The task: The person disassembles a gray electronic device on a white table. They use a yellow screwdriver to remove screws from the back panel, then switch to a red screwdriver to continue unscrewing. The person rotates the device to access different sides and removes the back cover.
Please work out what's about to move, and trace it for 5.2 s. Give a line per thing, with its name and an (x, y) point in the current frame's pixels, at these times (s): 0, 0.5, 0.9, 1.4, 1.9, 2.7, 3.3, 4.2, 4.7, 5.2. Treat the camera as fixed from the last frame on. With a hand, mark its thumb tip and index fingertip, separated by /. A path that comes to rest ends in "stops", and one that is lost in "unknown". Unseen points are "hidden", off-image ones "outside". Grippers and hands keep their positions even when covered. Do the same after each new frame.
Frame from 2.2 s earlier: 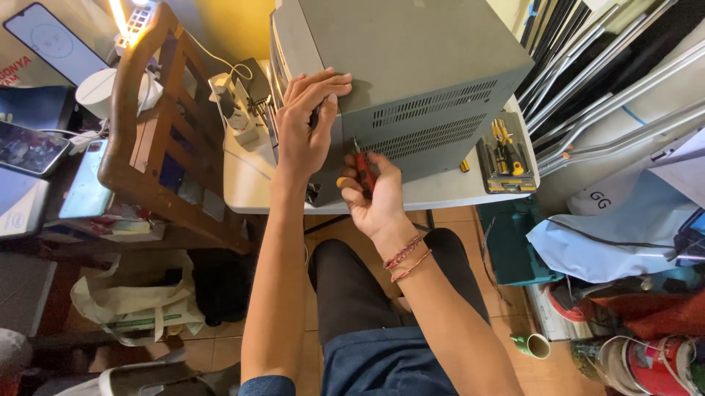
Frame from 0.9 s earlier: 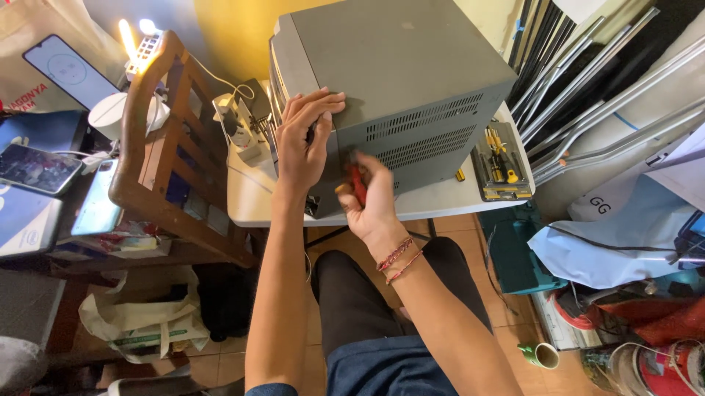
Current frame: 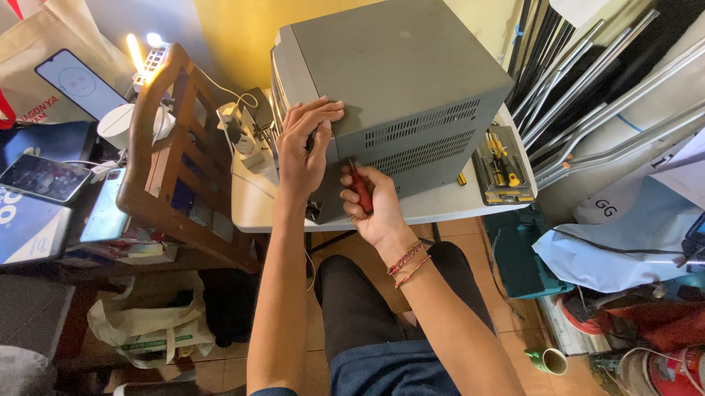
red-handled screwdriver: (361, 189) (363, 185) (363, 186) (360, 189) (360, 189) (361, 190) (362, 190) (360, 189) (360, 191) (351, 173)

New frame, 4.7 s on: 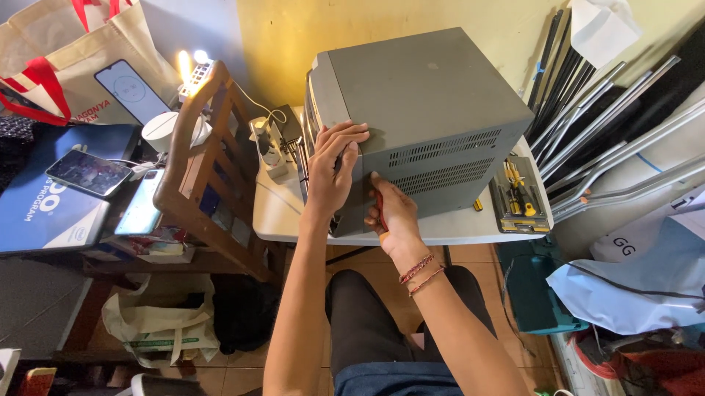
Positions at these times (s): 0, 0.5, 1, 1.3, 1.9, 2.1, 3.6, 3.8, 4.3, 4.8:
red-handled screwdriver: (380, 207) (373, 189) (384, 189) (383, 193) (382, 187) (381, 187) (382, 192) stops
right hand: (374, 175)/(373, 188) (376, 178)/(371, 183) (370, 178)/(371, 181) (370, 182)/(375, 178) (369, 180)/(376, 175) (369, 180)/(377, 176) (369, 184)/(375, 178) (368, 185)/(374, 178) (368, 187)/(374, 180) (366, 190)/(373, 179)

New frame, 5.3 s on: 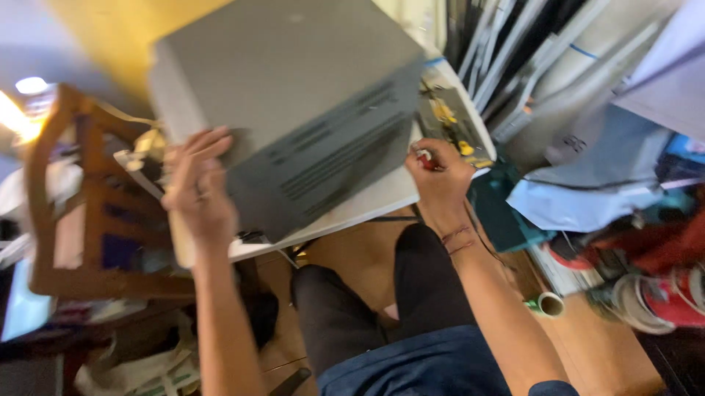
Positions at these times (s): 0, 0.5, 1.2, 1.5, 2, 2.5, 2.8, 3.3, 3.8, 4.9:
gray electronic device: (292, 110) (289, 100) (283, 99) (282, 99) (284, 109) (283, 115) (285, 115) (288, 120) (303, 119) (286, 131)
red-handled screwdriver: (427, 161) (461, 144) (472, 129) (450, 91) (426, 67) (428, 83) (428, 89) (428, 101) hidden hidden
left hand: (207, 155)/(226, 146) (186, 169)/(201, 154) (188, 173)/(200, 160) (226, 169)/(204, 156) (262, 182)/(208, 155) (254, 187)/(207, 152) (253, 189)/(207, 154) (248, 192)/(205, 156) (350, 174)/(335, 140) (406, 120)/(390, 98)
right hand: (410, 154)/(416, 145) (453, 142)/(457, 132) (453, 118)/(460, 123) (424, 79)/(447, 98) (397, 56)/(422, 83) (400, 72)/(419, 99) (402, 77)/(420, 104) (403, 92)/(417, 115) (403, 54)/(419, 74) (346, 15)/(361, 18)

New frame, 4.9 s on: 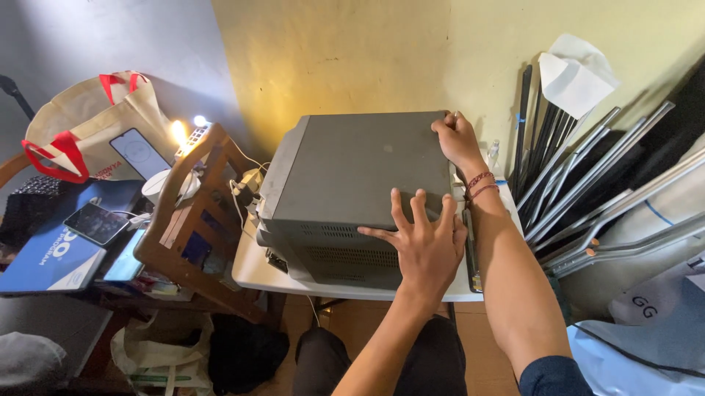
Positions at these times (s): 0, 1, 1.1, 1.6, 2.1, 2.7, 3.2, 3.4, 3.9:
gray electronic device: (358, 196) (360, 201) (358, 199) (358, 199) (362, 190) (359, 191) (369, 184) (376, 178) (389, 168)
yellow-handled screwdriver: (458, 261) (458, 261) (458, 261) (458, 261) (458, 261) (458, 261) (476, 243) (483, 235) (503, 216)
left hand: (453, 219)/(445, 198) (452, 236)/(440, 219) (445, 238)/(436, 223) (425, 245)/(422, 228) (407, 239)/(406, 221) (399, 241)/(402, 222) (397, 240)/(400, 224) (395, 239)/(394, 224) (389, 230)/(391, 218)
right hand: (436, 123)/(447, 128) (456, 133)/(469, 140) (456, 132)/(471, 140) (461, 140)/(478, 151) (460, 144)/(478, 158) (477, 178)/(487, 190) (460, 255)/(472, 247) (460, 255)/(471, 247) (486, 234)/(496, 228)

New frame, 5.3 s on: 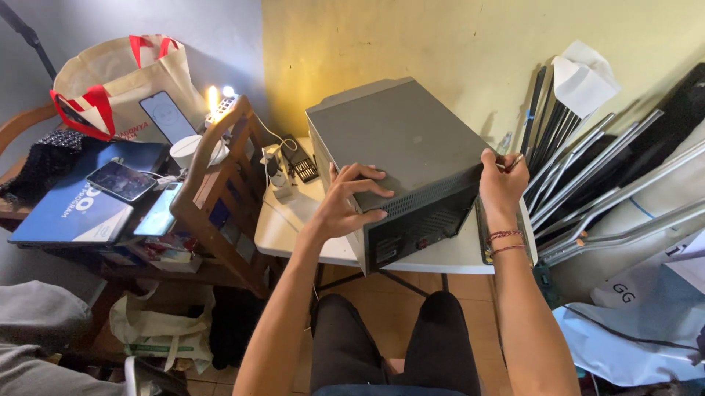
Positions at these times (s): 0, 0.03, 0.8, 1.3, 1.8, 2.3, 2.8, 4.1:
gray electronic device: (397, 167) (394, 165) (391, 160) (379, 157) (377, 150) (379, 152) (381, 149) (364, 161)
red-handled screwdriver: (508, 165) (506, 164) (488, 174) (466, 177) (461, 190) (452, 203) (459, 199) hidden
left hand: (382, 220)/(388, 197) (379, 219)/(386, 197) (350, 200)/(356, 183) (323, 182)/(334, 169) (429, 165)/(413, 138) (447, 172)/(428, 136) (443, 178)/(430, 139) (439, 191)/(427, 167)
right hand: (488, 150)/(501, 166) (487, 149)/(500, 166) (467, 159)/(485, 175) (441, 162)/(460, 177) (433, 177)/(450, 190) (426, 193)/(442, 187) (440, 187)/(449, 188) (430, 101)/(446, 104)

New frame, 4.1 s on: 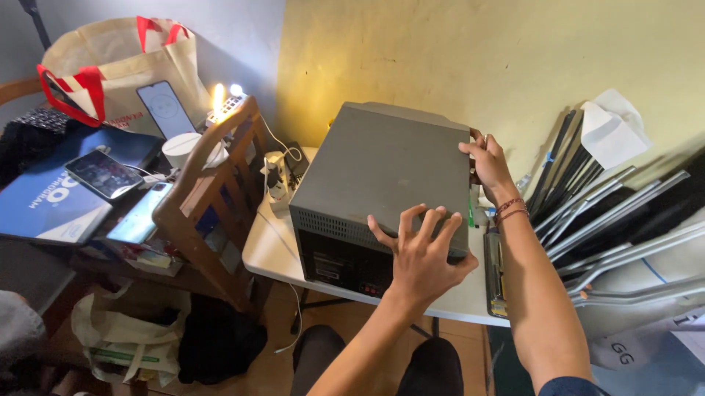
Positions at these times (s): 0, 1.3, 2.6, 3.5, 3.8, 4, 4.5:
gray electronic device: (383, 198) (396, 198) (411, 192) (400, 183) (399, 185) (396, 188) (401, 183)
red-handled screwdriver: hidden (515, 166) (517, 188) (504, 195) (506, 197) (501, 203) (424, 256)
left hand: (467, 251)/(458, 223) (433, 267)/(436, 233) (350, 221)/(370, 197) (367, 205)/(370, 196) stops
right hand: (463, 141)/(480, 147) (496, 168)/(512, 170) (480, 180)/(508, 188) (474, 181)/(505, 176) (476, 182)/(507, 176) (469, 196)/(495, 189) (429, 235)/(410, 228)

